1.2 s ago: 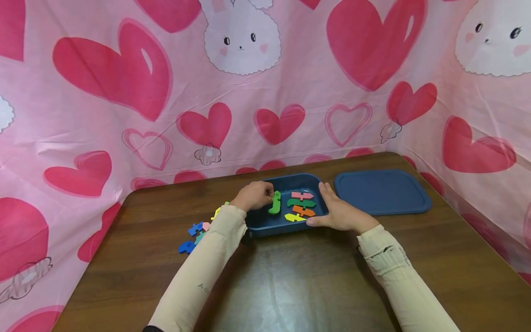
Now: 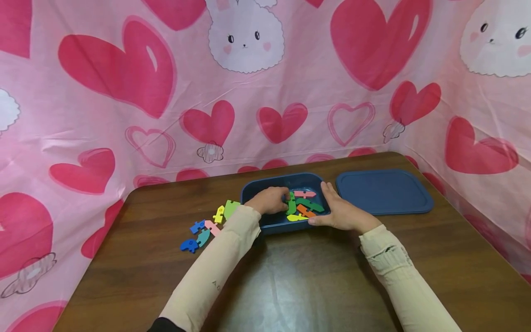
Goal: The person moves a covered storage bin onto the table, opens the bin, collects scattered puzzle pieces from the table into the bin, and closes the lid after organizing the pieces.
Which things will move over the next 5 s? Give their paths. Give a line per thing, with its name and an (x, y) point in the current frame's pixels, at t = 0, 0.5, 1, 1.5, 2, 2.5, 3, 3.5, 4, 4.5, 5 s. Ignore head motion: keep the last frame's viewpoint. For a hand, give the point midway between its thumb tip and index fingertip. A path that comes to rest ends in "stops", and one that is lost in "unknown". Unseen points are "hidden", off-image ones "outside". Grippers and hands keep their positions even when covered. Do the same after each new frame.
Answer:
yellow puzzle piece: (219, 215) (219, 215) (219, 215) (219, 214) (222, 205) (239, 193) (259, 189) (272, 191) (275, 192) (278, 199) (277, 200)
left hand: (289, 205) (266, 190) (225, 204) (212, 221) (215, 211) (233, 200) (253, 195) (267, 196) (272, 197) (272, 194) (267, 187)

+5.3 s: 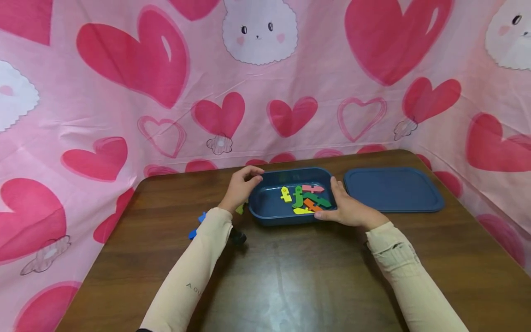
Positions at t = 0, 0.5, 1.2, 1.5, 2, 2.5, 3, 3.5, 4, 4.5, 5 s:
pink puzzle piece: (220, 219) (220, 219) (221, 221) (220, 213) (220, 207) (220, 207) (219, 206) (223, 207) (225, 201) (238, 189) (270, 182)
left hand: (262, 175) (237, 200) (217, 217) (218, 209) (224, 211) (222, 208) (214, 210) (218, 209) (219, 204) (234, 193) (266, 186)

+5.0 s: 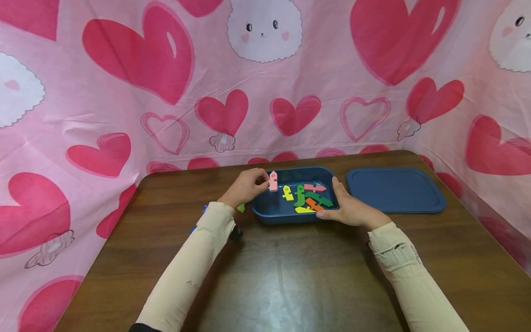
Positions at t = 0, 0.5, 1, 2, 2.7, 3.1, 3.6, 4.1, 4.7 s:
pink puzzle piece: (273, 181) (278, 186) (281, 193) (276, 195) stops
small blue notched puzzle piece: (205, 208) (205, 208) (205, 208) (205, 208) (205, 208) (208, 208) (212, 208) (216, 199) (253, 181)
left hand: (269, 184) (274, 188) (277, 192) (252, 175) (200, 205) (203, 210) (206, 211) (211, 202) (249, 185)

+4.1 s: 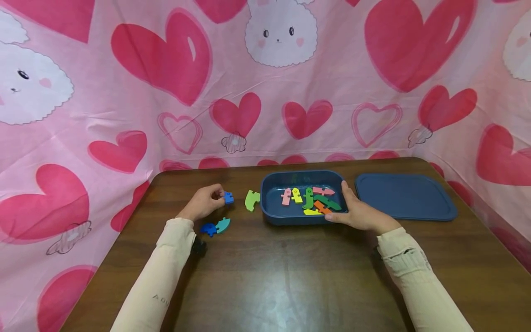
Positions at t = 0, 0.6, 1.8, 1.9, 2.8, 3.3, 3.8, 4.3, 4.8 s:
small blue notched puzzle piece: (228, 197) (265, 181) (279, 185) (279, 185) (276, 197) stops
left hand: (222, 201) (260, 185) (274, 186) (274, 187) (272, 186) (259, 181) (222, 217) (220, 224) (221, 220)

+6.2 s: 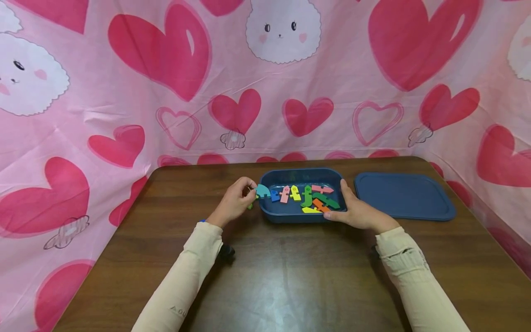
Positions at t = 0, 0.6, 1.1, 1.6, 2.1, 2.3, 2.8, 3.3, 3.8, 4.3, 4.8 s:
teal puzzle piece: (262, 191) (275, 190) (287, 192) (289, 202) (292, 205) stops
blue rounded puzzle piece: (202, 221) (202, 221) (202, 221) (202, 221) (202, 221) (202, 221) (202, 221) (205, 225) (210, 221) (220, 216) (244, 201)
left hand: (255, 191) (268, 190) (281, 193) (285, 197) (285, 202) (285, 200) (231, 206) (205, 230) (201, 224) (211, 221) (237, 208)

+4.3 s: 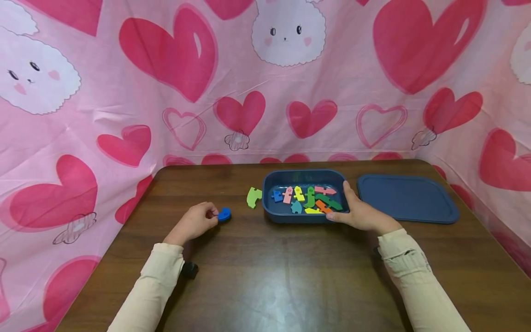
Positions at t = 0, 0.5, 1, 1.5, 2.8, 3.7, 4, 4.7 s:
blue rounded puzzle piece: (224, 215) (248, 200) (272, 192) (278, 193) (278, 208) stops
left hand: (215, 220) (240, 208) (263, 197) (271, 197) (274, 203) (251, 204) (246, 204) (229, 204)

